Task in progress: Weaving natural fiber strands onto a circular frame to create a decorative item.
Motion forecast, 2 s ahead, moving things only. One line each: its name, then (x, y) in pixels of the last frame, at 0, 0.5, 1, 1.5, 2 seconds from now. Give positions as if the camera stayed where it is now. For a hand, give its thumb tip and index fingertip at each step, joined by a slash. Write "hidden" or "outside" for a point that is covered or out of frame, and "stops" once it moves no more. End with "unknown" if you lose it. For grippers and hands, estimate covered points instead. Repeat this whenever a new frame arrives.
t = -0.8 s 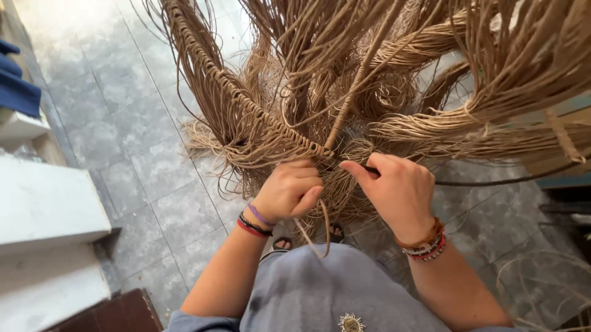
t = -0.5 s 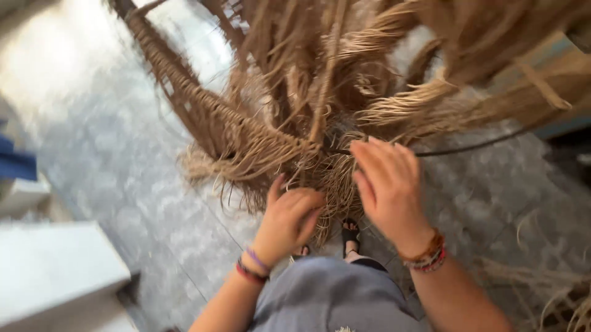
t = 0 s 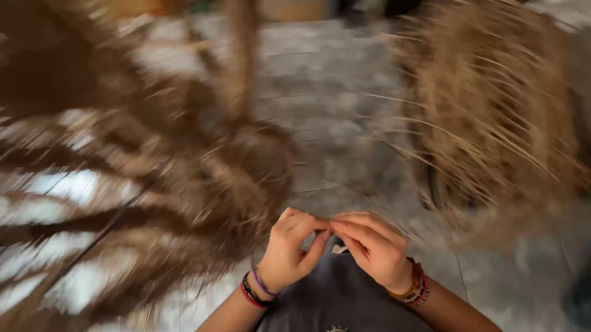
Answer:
left hand: (326, 232)/(330, 232) (509, 202)/(514, 205) (493, 156)/(494, 166) (576, 115)/outside (504, 208)/(488, 195)
right hand: (339, 228)/(333, 224) (509, 198)/(509, 193) (475, 165)/(478, 164) (512, 168)/(518, 164) (558, 167)/(537, 159)

